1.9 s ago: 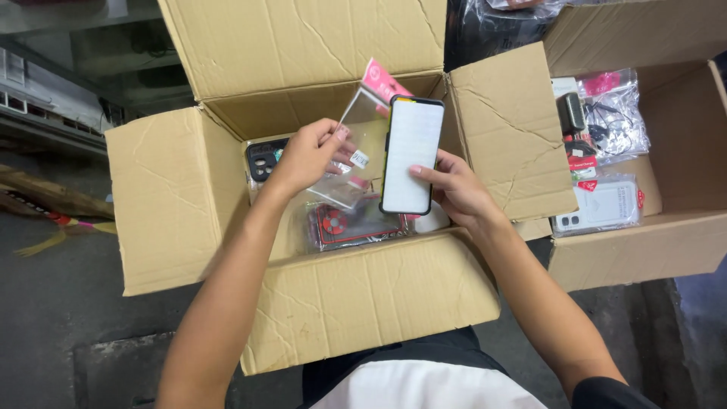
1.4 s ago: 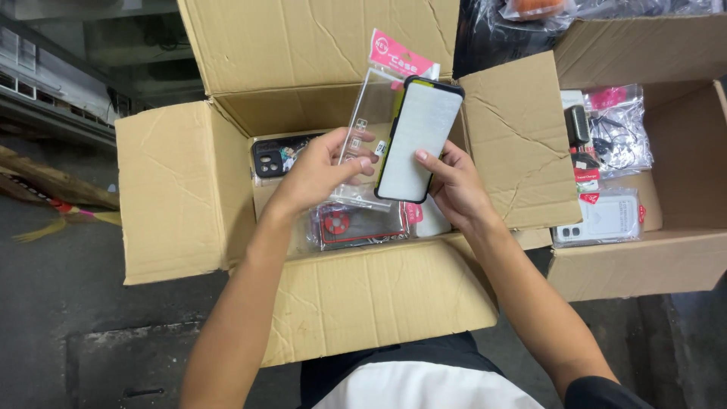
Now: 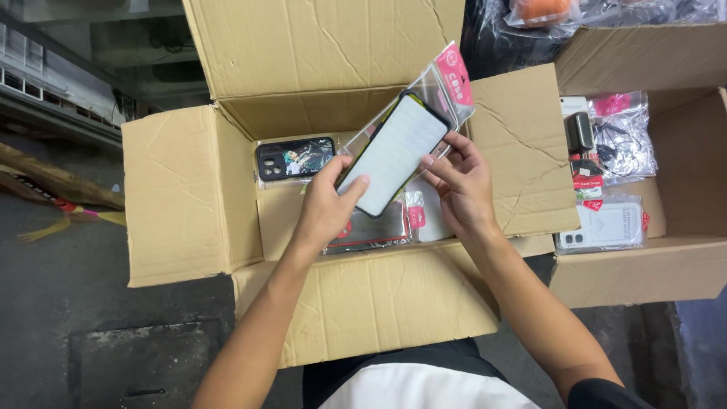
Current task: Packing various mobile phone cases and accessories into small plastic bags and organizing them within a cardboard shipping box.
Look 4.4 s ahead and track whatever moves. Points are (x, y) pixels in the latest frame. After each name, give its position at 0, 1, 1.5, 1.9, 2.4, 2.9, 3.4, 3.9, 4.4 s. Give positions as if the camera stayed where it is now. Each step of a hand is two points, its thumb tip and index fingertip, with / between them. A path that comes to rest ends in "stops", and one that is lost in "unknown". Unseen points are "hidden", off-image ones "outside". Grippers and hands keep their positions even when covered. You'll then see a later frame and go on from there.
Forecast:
yellow phone case with black rim and white lining: (393, 153) (384, 156) (372, 159) (347, 145) (361, 162) (350, 166) (322, 153) (316, 193) (314, 197)
clear plastic bag with pink header: (409, 125) (452, 122) (456, 121) (405, 149) (404, 175) (414, 189) (416, 185) (421, 185) (429, 192)
left hand: (367, 178)/(359, 167) (391, 188)/(378, 187) (366, 185)/(363, 186) (340, 182)/(334, 181) (346, 199)/(341, 194) (335, 196)/(330, 190) (298, 193)/(264, 157) (281, 196)/(273, 167) (284, 190)/(281, 165)
right hand: (429, 158)/(442, 135) (412, 178)/(433, 168) (430, 169)/(450, 154) (404, 200)/(408, 176) (395, 210)/(398, 133) (408, 207)/(396, 153) (405, 204)/(397, 144) (403, 204)/(398, 148) (393, 216)/(392, 161)

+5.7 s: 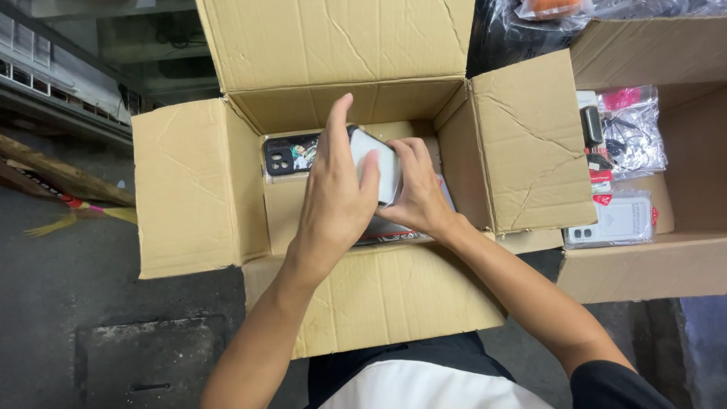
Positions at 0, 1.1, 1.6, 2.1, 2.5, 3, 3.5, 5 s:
yellow phone case with black rim and white lining: (373, 167) (412, 121) (396, 168) (379, 183) (392, 179) (402, 190) (403, 197) (390, 187)
clear plastic bag with pink header: (411, 187) (400, 200) (390, 198) (376, 184) (392, 181) (401, 194) (402, 197) (395, 193)
left hand: (370, 151)/(346, 96) (373, 157)/(368, 157) (360, 152)/(360, 153) (347, 135)/(351, 138) (350, 134)/(351, 130) (374, 164)/(376, 149) (366, 158)/(370, 150) (369, 177)/(366, 157)
right hand: (373, 204)/(389, 142) (382, 186)/(468, 92) (394, 172)/(411, 118) (393, 174)/(397, 148) (407, 158)/(415, 121) (411, 148)/(411, 138) (415, 146)/(413, 134) (399, 170)/(398, 144)

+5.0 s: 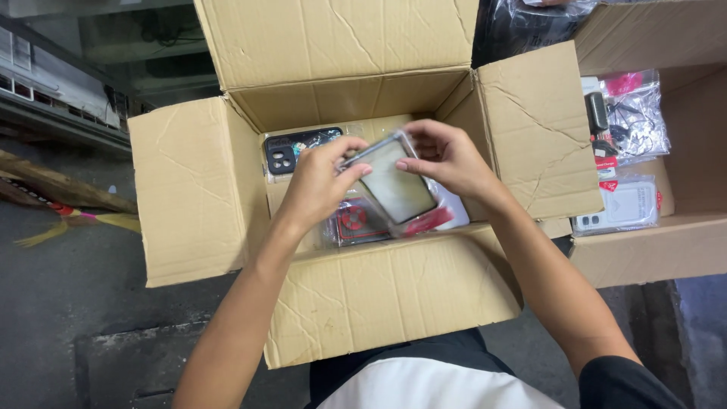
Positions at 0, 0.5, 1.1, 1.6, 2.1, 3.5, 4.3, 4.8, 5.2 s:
yellow phone case with black rim and white lining: (392, 180) (381, 190) (383, 221) (389, 221) (379, 215) stops
clear plastic bag with pink header: (396, 186) (392, 191) (391, 217) (392, 221) (387, 215) stops
black phone case with cartoon print: (299, 151) (299, 151) (317, 150) (318, 155) (384, 144) (479, 143) (465, 131) (430, 137) (400, 163)
white insert card: (452, 207) (452, 207) (452, 207) (452, 207) (452, 207) (450, 172) (474, 97) (443, 130) (407, 163)
left hand: (371, 171)/(367, 150) (315, 181)/(322, 164) (317, 146)/(319, 134) (315, 148)/(319, 133) (380, 145)/(366, 135) (427, 170)/(415, 176) (383, 112)/(372, 83) (385, 134)/(373, 102) (369, 148)/(346, 101)
right hand: (401, 162)/(399, 137) (399, 204)/(384, 186) (400, 236)/(373, 209) (391, 235)/(378, 211) (385, 173)/(404, 138) (458, 147)/(454, 146) (472, 128)/(441, 137) (442, 156)/(406, 137) (416, 185)/(396, 163)

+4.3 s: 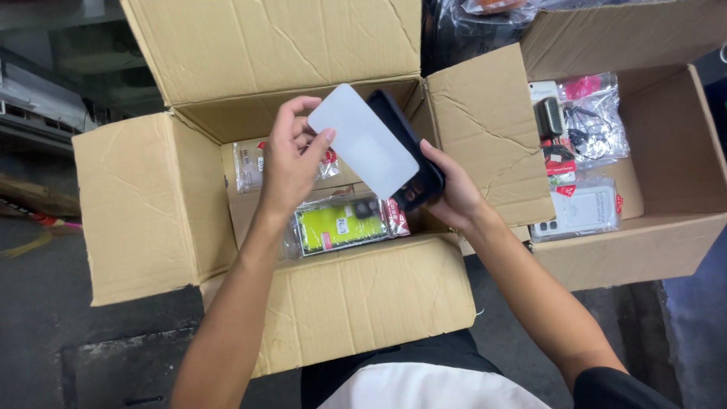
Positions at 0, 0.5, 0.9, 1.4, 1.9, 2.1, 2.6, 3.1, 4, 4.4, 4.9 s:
black phone case with cartoon print: (404, 153) (360, 165) (341, 187) (340, 221) (347, 237) (347, 240) (342, 238) (333, 239) stops
white insert card: (362, 140) (331, 175) (323, 198) (332, 228) (343, 240) (346, 241) (341, 239) (333, 240) stops
clear plastic bag with red stickers: (284, 162) (284, 162) (284, 162) (284, 162) (284, 162) (283, 175) (279, 182) (277, 177) (291, 178) (316, 165) (146, 234)
left hand: (331, 131)/(318, 102) (331, 155)/(315, 125) (317, 169)/(291, 122) (293, 200)/(299, 185) (298, 181)/(304, 165) (298, 186)/(304, 166) (305, 176)/(309, 168) (319, 135)/(327, 135) (331, 174)/(328, 175) (306, 169)/(308, 169) (293, 170)/(292, 173)
right hand: (426, 143)/(399, 152) (386, 178)/(357, 156) (368, 204)/(350, 181) (357, 211)/(350, 197) (364, 223)/(354, 209) (361, 225)/(351, 214) (357, 220)/(350, 202) (358, 189)/(350, 177) (369, 173)/(371, 169) (391, 161)/(363, 169) (342, 219)/(347, 157)

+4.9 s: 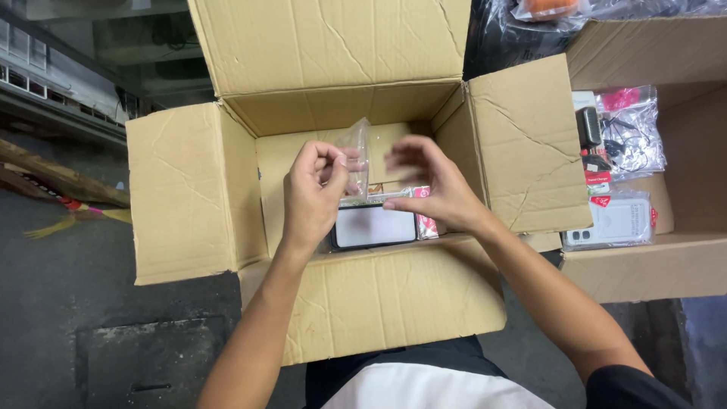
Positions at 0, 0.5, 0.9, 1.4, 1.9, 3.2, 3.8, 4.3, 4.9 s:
clear plastic bag with red stickers: hidden (344, 187) (351, 184) (404, 174) (433, 164) (434, 172) (401, 173) (398, 169) (411, 175)
left hand: (342, 157)/(341, 159) (336, 162)/(341, 164) (323, 165)/(320, 166) (361, 178)/(353, 168) (368, 175)/(364, 175) (371, 184)/(368, 182) (370, 183)/(364, 179) (371, 188)/(366, 176) (344, 185)/(351, 176)
right hand: (387, 207)/(394, 147) (371, 212)/(371, 130) (403, 199)/(375, 136) (418, 191)/(397, 128) (419, 191)/(404, 130) (404, 217)/(410, 131) (382, 209)/(406, 121) (393, 195)/(394, 124) (414, 213)/(402, 150)

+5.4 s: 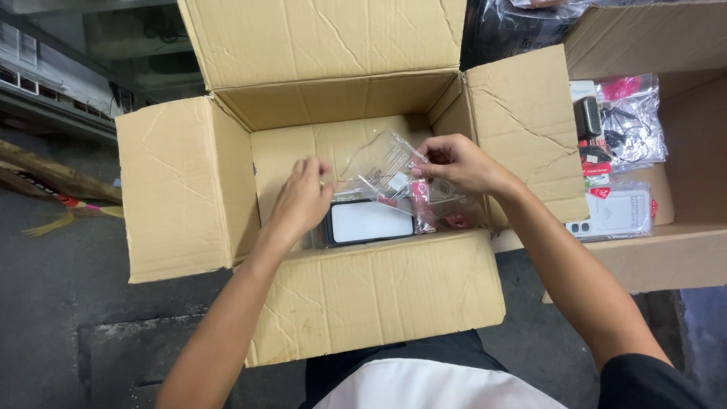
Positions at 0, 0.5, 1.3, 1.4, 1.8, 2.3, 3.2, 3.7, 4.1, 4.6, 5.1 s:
black phone case with cartoon print: (370, 222) (375, 220) (320, 172) (298, 170) (333, 166) (300, 148) (311, 165) (311, 164) (311, 167) (319, 181) (323, 187)
white insert card: (371, 222) (377, 220) (324, 175) (300, 171) (334, 170) (302, 152) (313, 167) (312, 166) (313, 170) (320, 184) (322, 190)
clear plastic bag with red stickers: (403, 180) (411, 171) (414, 156) (411, 162) (413, 177) (405, 179) (409, 183) (404, 187) (403, 188) (397, 193) (381, 193)
left hand: (335, 184)/(325, 167) (348, 225)/(337, 203) (292, 175)/(276, 157) (277, 166)/(259, 146) (303, 160)/(290, 140) (272, 138)/(258, 120) (281, 145)/(274, 130) (282, 143)/(275, 126) (285, 144)/(277, 127) (309, 149)/(295, 123) (328, 149)/(317, 112)
right hand: (415, 173)/(419, 172) (415, 161)/(423, 167) (421, 146)/(423, 148) (423, 146)/(422, 140) (411, 154)/(412, 156) (411, 159)/(408, 162) (409, 162)/(404, 152) (402, 155)/(393, 158) (399, 156)/(392, 147) (388, 147)/(386, 158) (381, 134)/(375, 144)

